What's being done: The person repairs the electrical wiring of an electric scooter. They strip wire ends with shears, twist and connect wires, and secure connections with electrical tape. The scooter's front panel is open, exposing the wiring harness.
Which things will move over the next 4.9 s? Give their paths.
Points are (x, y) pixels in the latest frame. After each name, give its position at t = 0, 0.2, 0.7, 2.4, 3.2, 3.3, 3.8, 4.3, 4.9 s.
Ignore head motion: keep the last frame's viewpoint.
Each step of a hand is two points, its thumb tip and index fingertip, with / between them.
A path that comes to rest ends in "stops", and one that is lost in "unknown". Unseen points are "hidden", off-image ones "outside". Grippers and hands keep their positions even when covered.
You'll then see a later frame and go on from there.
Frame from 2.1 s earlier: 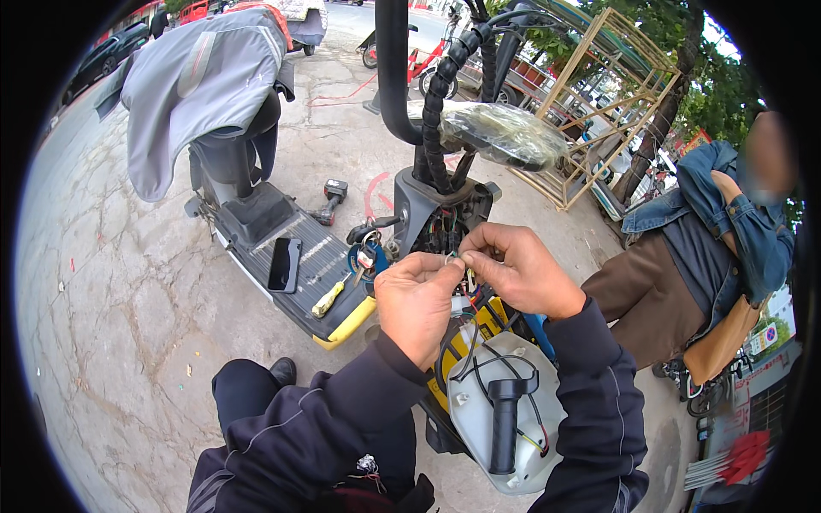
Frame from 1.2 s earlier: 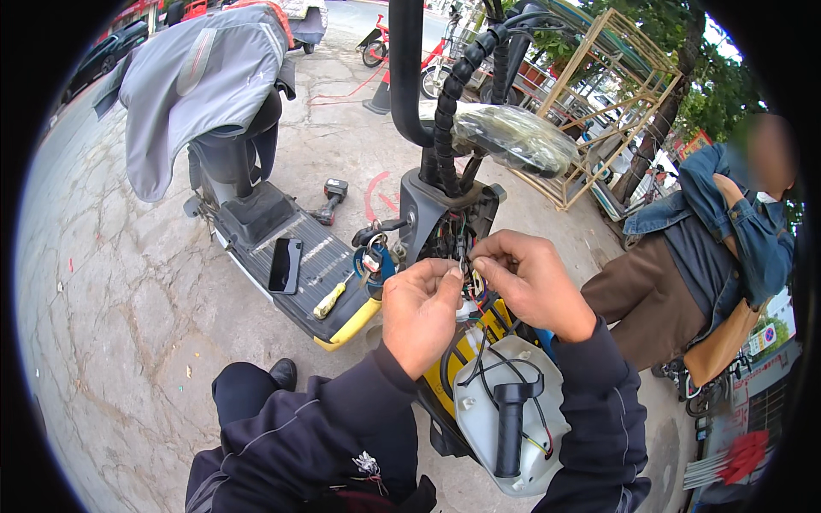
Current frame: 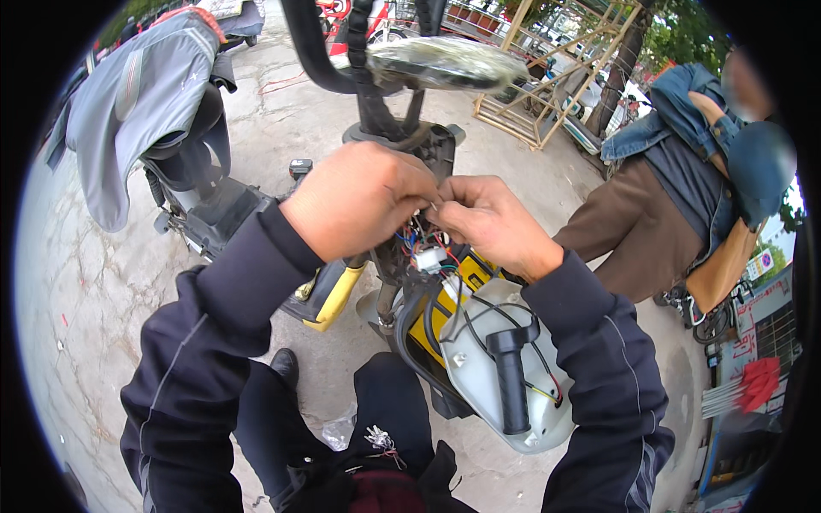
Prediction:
large metal shears: hidden hidden hidden (379, 405) (369, 407) (369, 406) (366, 414) (389, 437) (434, 379)
left hand: (417, 207)/(426, 201) (411, 197)/(420, 185) (441, 190)/(447, 183) unknown
right hand: (431, 212)/(430, 223) (424, 210)/(423, 219) (438, 202)/(428, 203) (490, 468)/(478, 469) (358, 422)/(368, 426) (358, 419)/(368, 423) (354, 424)/(383, 428) (358, 425)/(372, 437) (374, 358)/(390, 364)

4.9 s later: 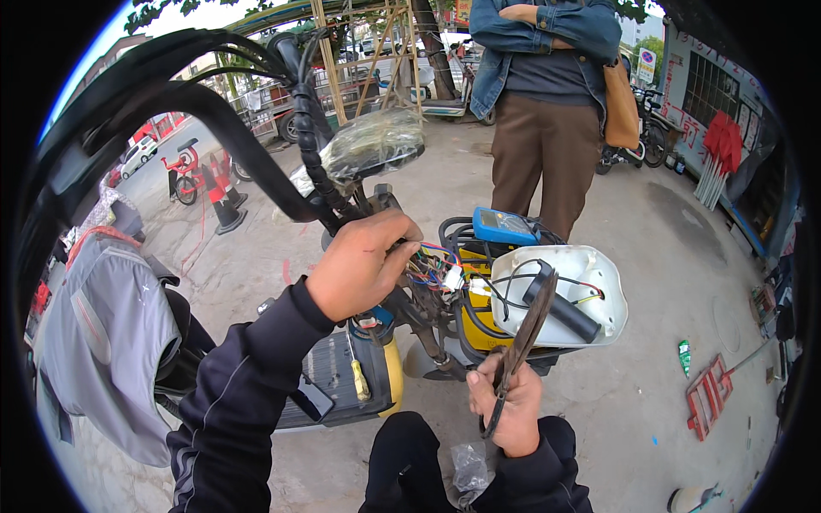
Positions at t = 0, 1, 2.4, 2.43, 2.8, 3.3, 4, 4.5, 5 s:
large metal shears: (517, 353) (511, 271) (548, 245) (549, 245) (555, 245) (557, 250) (556, 255) stops
bunch of thin coloured wires: (430, 260) (429, 251) (417, 274) (417, 275) (418, 271) (431, 258) (422, 269) (420, 270) (429, 262)
left hand: (411, 248)/(412, 242) (400, 255)/(408, 246) (388, 301)/(407, 282) (388, 301)/(407, 282) (392, 298)/(405, 277) (404, 264)/(415, 251) (390, 294)/(407, 273) (388, 295)/(401, 274) (398, 269)/(413, 255)
right hand: (468, 377)/(481, 372) (488, 302)/(502, 296) (506, 290)/(517, 282) (506, 289)/(518, 282) (512, 281)/(525, 288) (517, 287)/(529, 288) (519, 287)/(530, 293) (521, 289)/(532, 293) (515, 290)/(525, 288)

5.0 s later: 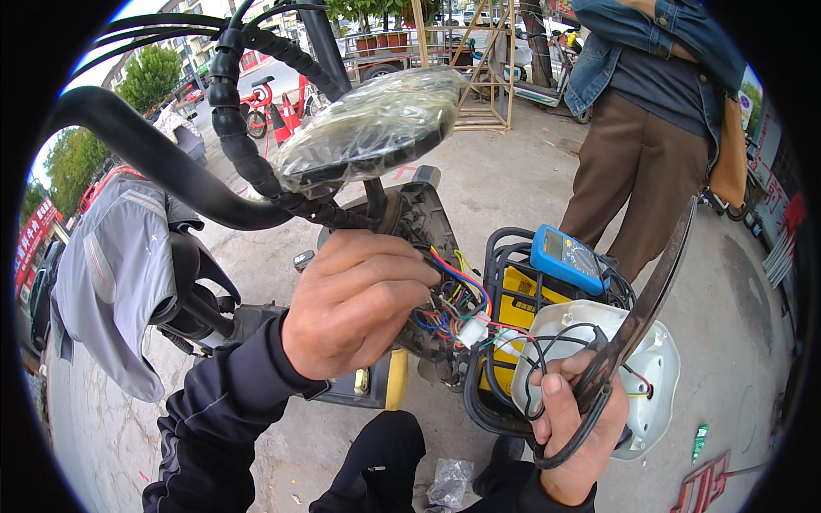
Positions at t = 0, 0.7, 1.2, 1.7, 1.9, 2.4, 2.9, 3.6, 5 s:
large metal shears: (616, 349) (613, 342) (616, 342) (620, 346) (612, 344) (603, 344) (598, 343) (571, 242) hidden
left hand: (404, 297)/(423, 291) (433, 273)/(440, 264) (437, 279)/(453, 261) (427, 284)/(436, 278) (418, 290)/(427, 286) (404, 309)/(417, 314) (414, 308)/(426, 308) (425, 306)/(436, 304) (458, 303)/(457, 293)
right hand: (549, 371)/(565, 366) (545, 364)/(558, 359) (550, 364)/(561, 358) (553, 368)/(564, 360) (549, 372)/(561, 363) (531, 384)/(550, 374) (537, 391)/(556, 384) (512, 274)/(533, 264) (501, 283)/(505, 269)

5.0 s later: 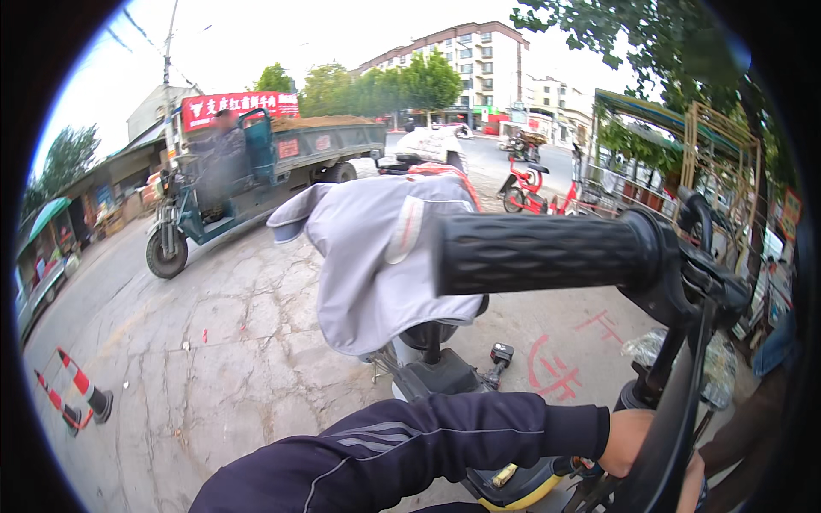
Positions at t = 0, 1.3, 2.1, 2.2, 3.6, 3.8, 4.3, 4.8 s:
large metal shears: hidden hidden (699, 454) (705, 455) (604, 505) (605, 503) (603, 496) (604, 493)
left hand: (646, 469)/(649, 464) (652, 464)/(646, 463) (637, 454)/(643, 451) stops
right hand: (658, 472)/(665, 465) (679, 458)/(681, 454) (684, 456)/(685, 459) (691, 456)/(691, 459) (587, 507)/outside (585, 505)/outside (576, 490)/outside (578, 485)/(590, 509)

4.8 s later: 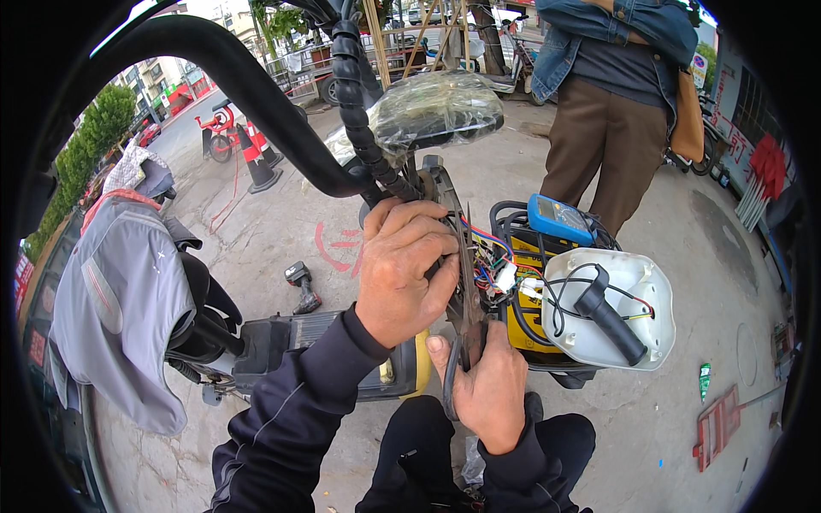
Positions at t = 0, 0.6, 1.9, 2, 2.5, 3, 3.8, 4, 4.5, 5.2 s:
right hand: (427, 341)/(476, 339) (432, 333)/(476, 339) (442, 338)/(473, 337) (442, 340)/(471, 341) (446, 345)/(457, 350) (449, 349)/(456, 356) (449, 353)/(452, 357) (448, 352)/(450, 358) (442, 350)/(461, 350) (443, 339)/(481, 347)

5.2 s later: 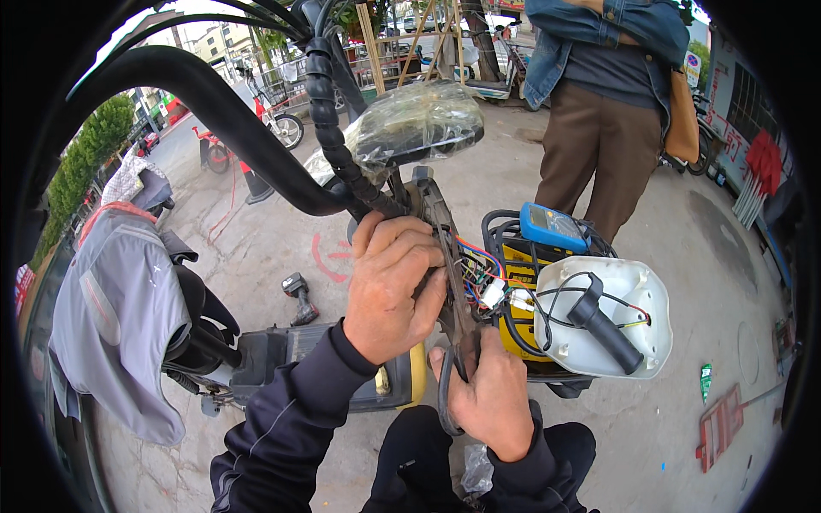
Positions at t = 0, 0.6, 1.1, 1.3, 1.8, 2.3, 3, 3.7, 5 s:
large metal shears: (458, 327) (475, 333) (481, 330) (484, 331) (475, 339) (461, 331) (461, 328) (461, 329) (573, 415)
right hand: (434, 352)/(473, 359) (449, 357)/(470, 376) (462, 353)/(473, 382) (460, 356)/(473, 381) (447, 365)/(487, 363) (421, 352)/(470, 354) (431, 348)/(452, 361) (433, 342)/(433, 365) (547, 438)/(525, 409)

